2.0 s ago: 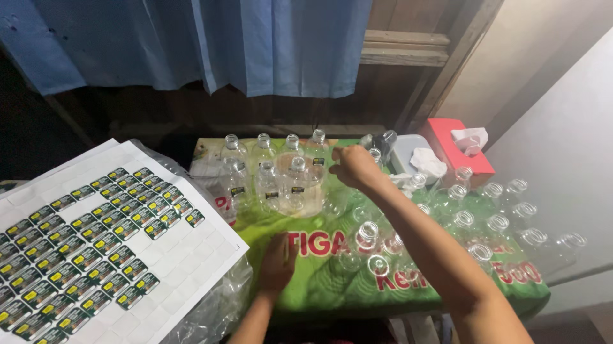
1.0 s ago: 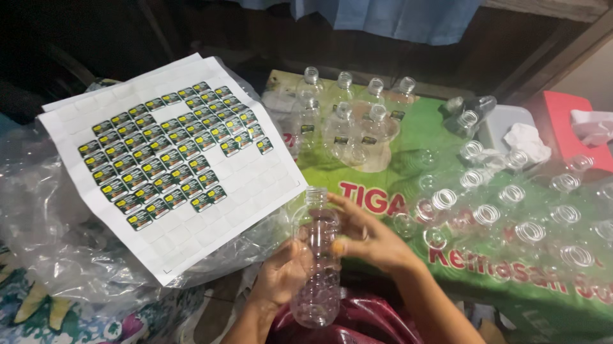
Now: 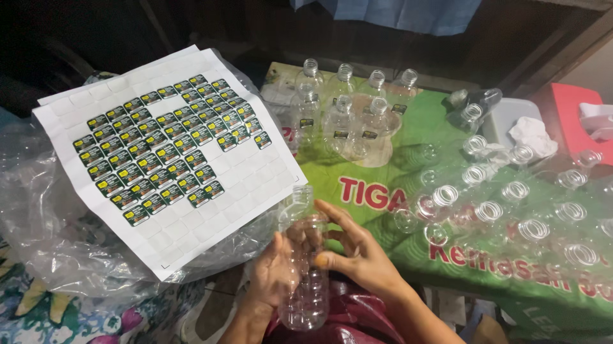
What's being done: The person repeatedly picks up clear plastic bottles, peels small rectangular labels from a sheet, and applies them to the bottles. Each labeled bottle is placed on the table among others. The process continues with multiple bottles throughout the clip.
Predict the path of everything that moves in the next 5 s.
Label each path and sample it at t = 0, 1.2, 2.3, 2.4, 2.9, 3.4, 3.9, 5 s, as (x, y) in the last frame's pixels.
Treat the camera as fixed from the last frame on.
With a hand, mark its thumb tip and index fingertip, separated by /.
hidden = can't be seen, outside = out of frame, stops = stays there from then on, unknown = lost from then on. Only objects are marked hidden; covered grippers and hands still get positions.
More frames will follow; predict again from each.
clear plastic bottle: (305, 263) (297, 271) (217, 267) (215, 268) (202, 268) (207, 267) (208, 265) (318, 268)
small green and yellow label: (214, 189) (214, 189) (214, 189) (214, 189) (214, 189) (214, 199) (214, 202) (323, 267)
left hand: (274, 231)/(309, 222) (295, 260)/(300, 222) (235, 257)/(190, 235) (233, 258)/(188, 237) (217, 256)/(172, 238) (219, 256)/(176, 237) (219, 252)/(180, 236) (317, 261)/(309, 225)
right hand: (318, 262)/(317, 205) (301, 259)/(307, 222) (221, 205)/(213, 190) (217, 207)/(209, 190) (215, 198)/(208, 185) (217, 193)/(214, 192) (220, 203)/(222, 197) (334, 259)/(330, 252)

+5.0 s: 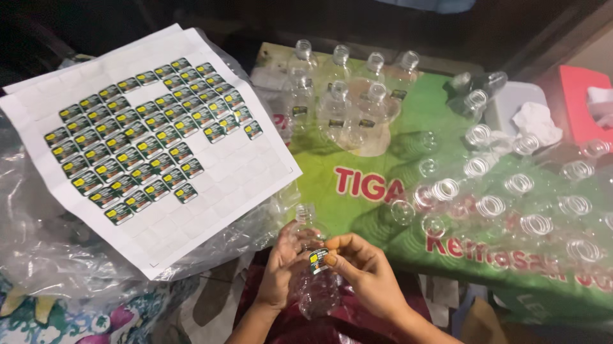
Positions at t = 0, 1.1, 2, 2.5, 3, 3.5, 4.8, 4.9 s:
clear plastic bottle: (313, 264) (318, 262) (318, 262) (318, 261) (317, 262) (316, 262) (320, 249) (331, 240)
small green and yellow label: (319, 261) (323, 257) (323, 256) (322, 254) (322, 255) (322, 254) (328, 251) (338, 250)
left hand: (312, 257)/(304, 218) (315, 254)/(310, 217) (318, 255)/(308, 217) (318, 254)/(308, 217) (316, 253)/(307, 216) (316, 253)/(307, 216) (319, 246)/(311, 200) (331, 250)/(320, 194)
right hand: (330, 256)/(326, 248) (333, 256)/(337, 247) (333, 254)/(336, 247) (333, 254)/(336, 246) (339, 249)/(339, 243) (338, 249)/(338, 239) (342, 218)/(339, 189) (340, 217)/(337, 185)

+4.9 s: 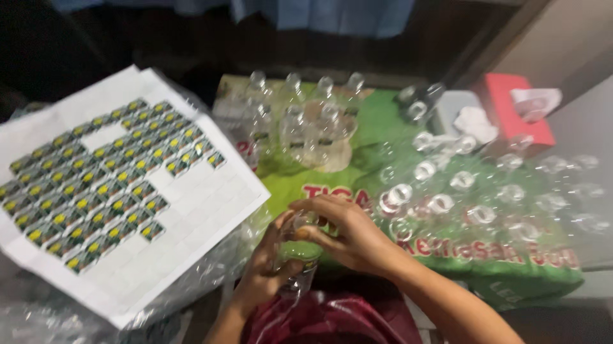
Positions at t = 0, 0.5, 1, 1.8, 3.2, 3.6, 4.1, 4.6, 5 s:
clear plastic bottle: (300, 256) (373, 145) (366, 137) (362, 144) stops
clear plastic bottle: (400, 133) (400, 133) (400, 133) (406, 130) (323, 277) (303, 264) (274, 276) (190, 285) (131, 315)
small green and yellow label: (308, 266) (369, 152) (364, 144) (361, 150) stops
left hand: (302, 266)/(288, 213) (330, 203)/(312, 177) (335, 231)/(315, 190) (336, 231)/(315, 190) (311, 297)/(320, 230) (325, 282)/(277, 231) (287, 291)/(256, 241) (213, 284)/(156, 266) (157, 307)/(88, 308)
right hand: (305, 233)/(299, 203) (368, 123)/(374, 101) (364, 120)/(369, 103) (407, 106)/(411, 92) (350, 217)/(331, 207) (317, 269)/(321, 219) (296, 264)/(293, 225) (215, 233)/(207, 222) (142, 257)/(124, 249)

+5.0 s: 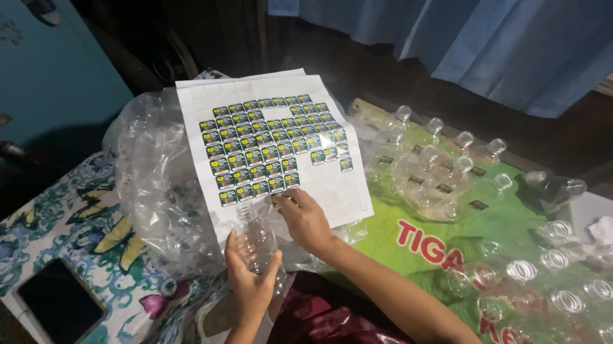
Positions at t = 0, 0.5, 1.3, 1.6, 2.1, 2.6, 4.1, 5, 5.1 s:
clear plastic bottle: (259, 250) (257, 253) (255, 247) (253, 246) (258, 245) (327, 267) (371, 289) stops
small green and yellow label: (258, 173) (258, 173) (258, 173) (261, 177) (282, 188) (347, 255) (368, 289) stops
left hand: (278, 254)/(234, 230) (277, 253)/(234, 229) (276, 251)/(232, 228) (275, 251)/(232, 228) (280, 248)/(240, 224) (329, 266)/(311, 230) (372, 275)/(366, 247) stops
right hand: (282, 211)/(276, 199) (272, 211)/(274, 194) (267, 178)/(264, 163) (264, 175)/(262, 174) (283, 188)/(288, 183) (359, 248)/(356, 244) (391, 284)/(395, 277) stops

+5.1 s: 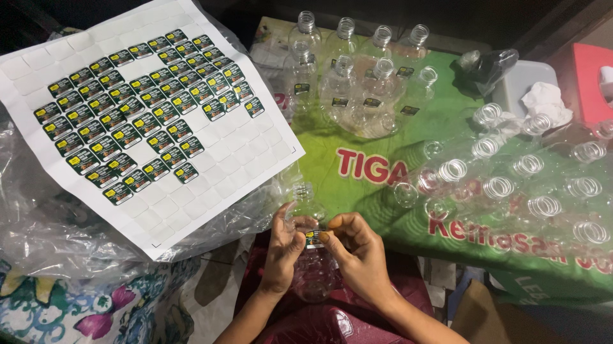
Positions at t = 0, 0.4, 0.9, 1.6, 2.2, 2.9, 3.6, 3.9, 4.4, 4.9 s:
clear plastic bottle: (310, 245) (310, 245) (311, 244) (310, 242) (310, 242) (306, 239) (311, 242) (312, 241) (307, 234) (421, 146)
small green and yellow label: (315, 239) (315, 239) (314, 239) (315, 237) (314, 235) (310, 234) (311, 232) (312, 233) (304, 222) hidden
left hand: (302, 235)/(296, 201) (301, 234)/(296, 201) (301, 234)/(297, 201) (301, 235)/(292, 199) (303, 233)/(291, 200) (300, 230)/(287, 198) (294, 225)/(290, 201) (294, 231)/(294, 203) (285, 220)/(289, 192) (328, 178)/(321, 158)
right hand: (327, 235)/(330, 227) (328, 235)/(331, 227) (327, 234)/(331, 226) (323, 233)/(332, 225) (328, 228)/(331, 222) (351, 229)/(342, 205) (322, 227)/(326, 207) (323, 223)/(327, 206) (320, 233)/(324, 199) (372, 184)/(409, 131)

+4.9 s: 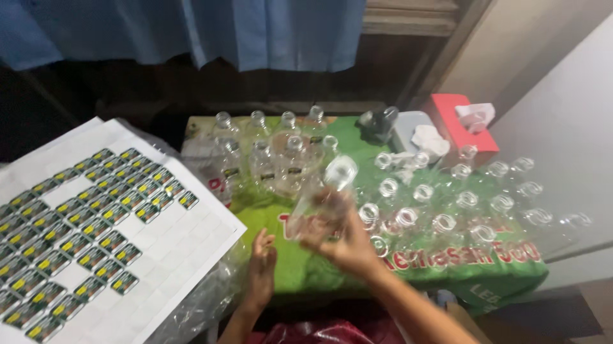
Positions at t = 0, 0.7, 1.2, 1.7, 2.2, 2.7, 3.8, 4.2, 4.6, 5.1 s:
clear plastic bottle: (321, 205) (342, 155) (369, 117) (348, 132) (345, 132) (346, 131) (329, 141) stops
clear plastic bottle: (358, 230) (358, 230) (358, 230) (358, 230) (358, 230) (358, 230) (279, 284) (262, 296) (248, 304) (179, 322)
small green and yellow label: hidden hidden (369, 126) (346, 140) (343, 138) (345, 137) (329, 147) stops
left hand: (272, 247)/(264, 230) (341, 200)/(321, 154) (323, 243)/(298, 200) (327, 246)/(300, 200) (328, 246)/(300, 201) (327, 245)/(300, 202) (299, 299)/(266, 251) (256, 293)/(255, 268) (257, 312)/(241, 269) (212, 319)/(156, 299)
right hand: (302, 244)/(322, 191) (354, 133)/(356, 109) (362, 99)/(374, 82) (342, 120)/(347, 105) (340, 116)/(344, 104) (342, 122)/(348, 101) (273, 254)/(274, 228) (265, 236)/(256, 225) (260, 304)/(255, 249) (217, 238)/(212, 227)

